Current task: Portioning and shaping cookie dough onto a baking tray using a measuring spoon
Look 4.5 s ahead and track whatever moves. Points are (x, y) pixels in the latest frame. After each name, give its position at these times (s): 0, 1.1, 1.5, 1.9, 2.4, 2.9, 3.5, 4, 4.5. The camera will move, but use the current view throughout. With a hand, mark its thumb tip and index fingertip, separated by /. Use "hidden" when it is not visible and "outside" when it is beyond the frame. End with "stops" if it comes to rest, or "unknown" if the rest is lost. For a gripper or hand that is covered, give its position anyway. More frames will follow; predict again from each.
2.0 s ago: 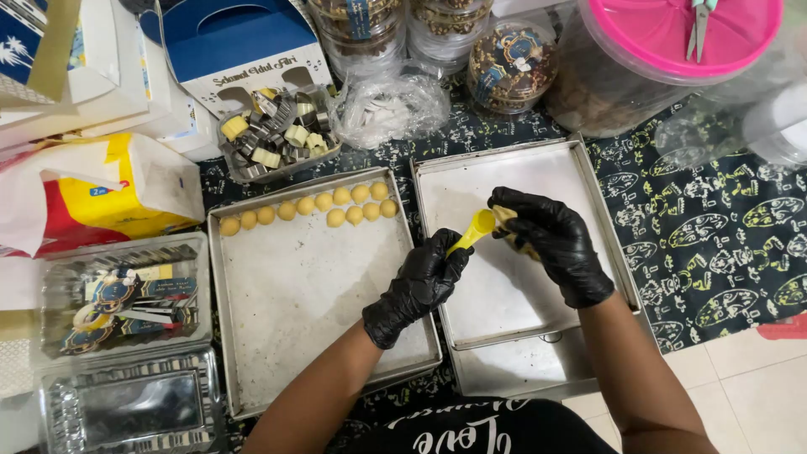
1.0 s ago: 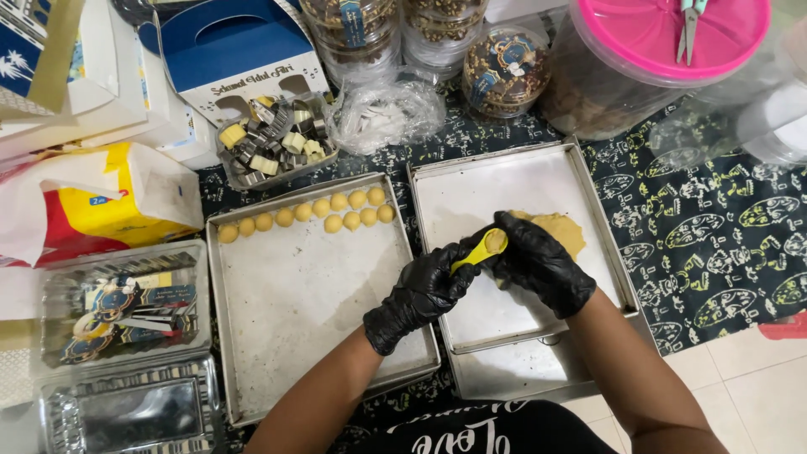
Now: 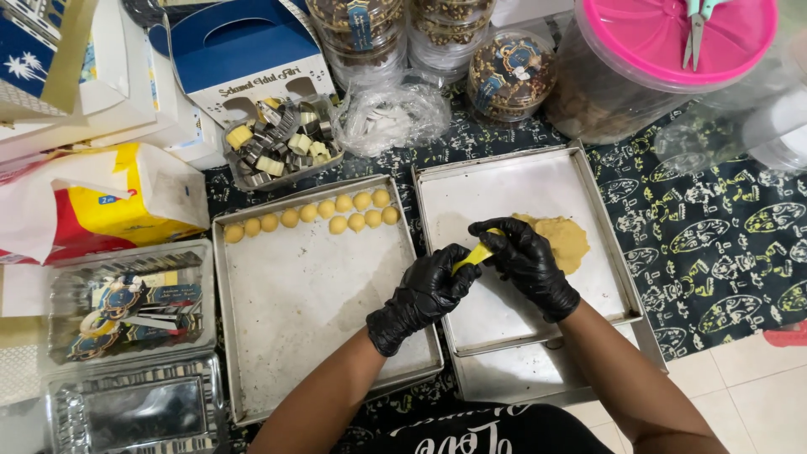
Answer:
left hand: (476, 275)/(471, 258) (475, 266)/(469, 256) (473, 261)/(467, 251) (474, 261)/(469, 254) (472, 261)/(468, 250) (472, 259)/(469, 251) (472, 270)/(468, 264) (469, 265)/(468, 258) (471, 275)/(472, 254)
right hand: (477, 234)/(478, 225) (524, 214)/(524, 172) (554, 215)/(553, 175) (537, 219)/(531, 183) (505, 265)/(508, 206) (511, 251)/(506, 213) (464, 240)/(469, 225) (516, 206)/(514, 185) (509, 230)/(520, 210)

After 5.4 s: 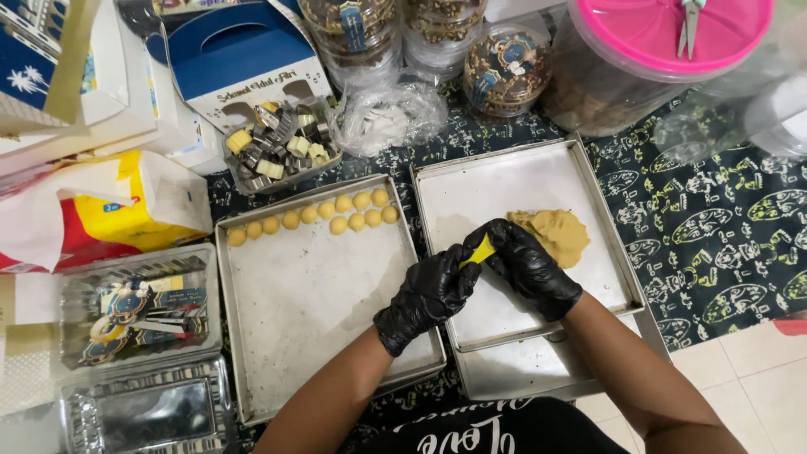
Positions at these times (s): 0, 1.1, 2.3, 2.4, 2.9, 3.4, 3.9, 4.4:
yellow measuring spoon: (480, 252) (481, 251) (476, 243) (477, 244) (479, 242) (479, 250) (466, 230) (463, 230)
small cookie dough ball: hidden hidden (490, 227) (490, 228) (491, 228) (482, 221) (474, 214) (468, 216)
left hand: (472, 272)/(466, 254) (475, 268)/(470, 260) (474, 266)/(463, 246) (475, 268)/(466, 247) (471, 271)/(466, 259) (473, 269)/(468, 264) (473, 253)/(456, 237) (468, 267)/(448, 241)
right hand: (484, 236)/(473, 221) (484, 224)/(484, 221) (489, 216)/(490, 201) (480, 225)/(477, 209) (478, 225)/(476, 228) (483, 239)/(486, 222) (488, 226)/(483, 204) (486, 236)/(492, 202)

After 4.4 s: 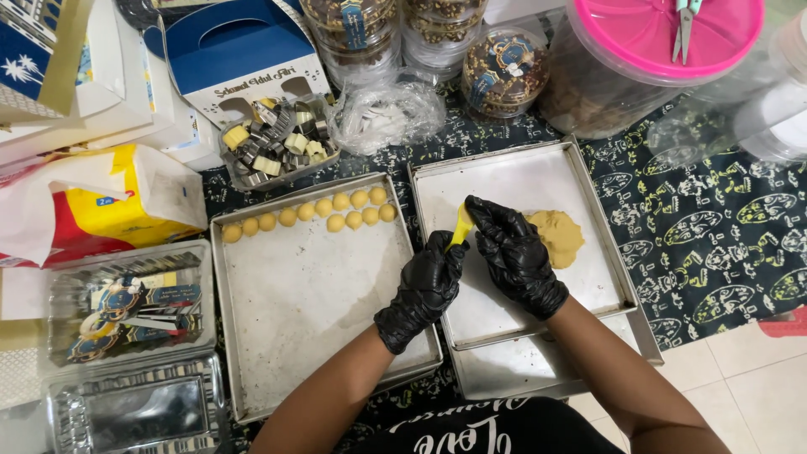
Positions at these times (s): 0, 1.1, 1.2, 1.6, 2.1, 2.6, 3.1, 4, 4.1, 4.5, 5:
yellow measuring spoon: (462, 228) (466, 235) (468, 234) (475, 232) (483, 247) (472, 268) stops
small cookie dough ball: (465, 214) (462, 221) (464, 221) (485, 228) (512, 202) (483, 212) (455, 233) (317, 238) (319, 232) stops
left hand: (465, 265)/(445, 240) (466, 271)/(458, 245) (464, 267)/(457, 244) (449, 267)/(464, 243) (473, 264)/(464, 246) (468, 250)/(461, 214) (465, 238)/(457, 221) (321, 243)/(313, 221) (321, 240)/(312, 217) (324, 233)/(307, 209) (323, 235)/(315, 214)
right hand: (484, 235)/(490, 201) (491, 212)/(481, 211) (493, 211)/(481, 211) (501, 215)/(477, 229) (547, 201)/(504, 196) (496, 220)/(497, 193) (468, 233)/(482, 196) (554, 214)/(507, 200) (553, 225)/(518, 206) (543, 238)/(532, 219) (546, 203)/(519, 201)

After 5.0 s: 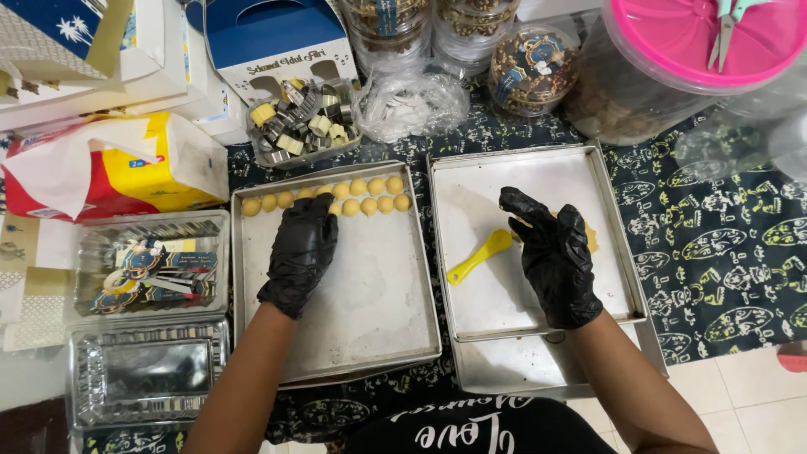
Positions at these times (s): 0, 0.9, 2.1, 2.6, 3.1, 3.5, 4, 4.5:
yellow measuring spoon: (479, 255) (479, 255) (474, 217) (470, 216) (471, 217) (472, 215) (475, 221) (481, 223)
left hand: (337, 216)/(331, 195) (431, 247)/(428, 214) (479, 253)/(466, 228) (464, 233)/(462, 228) (465, 232)/(462, 236) (460, 220)/(453, 237) (467, 243)/(471, 233) (483, 257)/(473, 239)
right hand: (560, 201)/(533, 197) (560, 205)/(561, 195) (522, 236)/(524, 218) (522, 245)/(516, 226) (530, 237)/(523, 220) (514, 240)/(518, 228) (510, 248)/(513, 232) (519, 242)/(511, 236)

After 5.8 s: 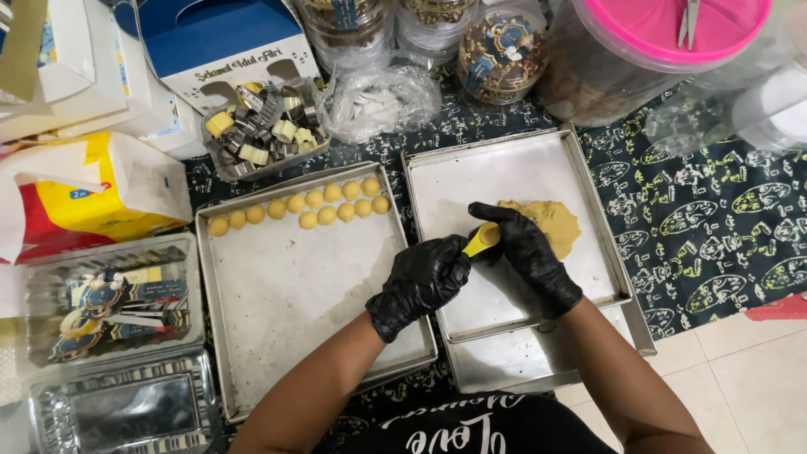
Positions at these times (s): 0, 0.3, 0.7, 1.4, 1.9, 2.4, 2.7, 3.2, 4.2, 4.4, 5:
yellow measuring spoon: (478, 243) (477, 253) (481, 246) (478, 242) (478, 240) (477, 241) (477, 241) (469, 229) (468, 236) (472, 233) (473, 231)
small cookie dough ball: (489, 233) (495, 234) (492, 237) (489, 232) (488, 232) (489, 232) (487, 231) (477, 217) hidden hidden (483, 220)
left hand: (468, 266)/(465, 241) (471, 272)/(466, 247) (473, 270)/(468, 248) (469, 267)/(466, 245) (470, 267)/(464, 244) (469, 263)/(463, 247) (469, 263)/(464, 248) (458, 252)/(456, 230) (461, 261)/(458, 234) (463, 258)/(459, 232) (464, 254)/(458, 232)
right hand: (482, 234)/(477, 207) (468, 243)/(472, 228) (519, 213)/(519, 183) (496, 253)/(499, 192) (498, 226)/(496, 200) (496, 229)/(496, 198) (501, 223)/(503, 215) (474, 202)/(470, 192) (461, 218)/(474, 222) (488, 209)/(476, 203) (473, 218)/(464, 209)

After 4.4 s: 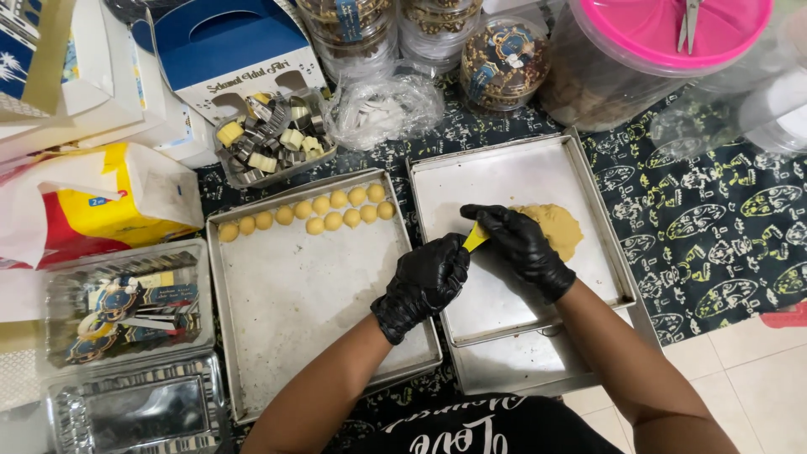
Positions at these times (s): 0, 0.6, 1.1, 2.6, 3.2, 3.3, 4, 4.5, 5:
yellow measuring spoon: (475, 237) (476, 236) (476, 237) (462, 229) (473, 231) (471, 232) (462, 250) stops
small cookie dough ball: hidden (486, 225) hidden (458, 216) (482, 227) (484, 224) (470, 215) (432, 227) (284, 242)
left hand: (466, 263)/(462, 236) (468, 258)/(462, 237) (466, 262)/(461, 237) (464, 251)/(456, 228) (468, 270)/(455, 250) (464, 267)/(459, 245) (463, 236)/(460, 213) (420, 230)/(420, 210) (294, 249)/(276, 227)
right hand: (490, 214)/(479, 208) (475, 223)/(467, 214) (470, 240)/(469, 215) (476, 232)/(472, 211) (491, 254)/(495, 229) (483, 246)/(488, 222) (494, 211)/(497, 187) (508, 216)/(505, 199) (465, 232)/(453, 210)

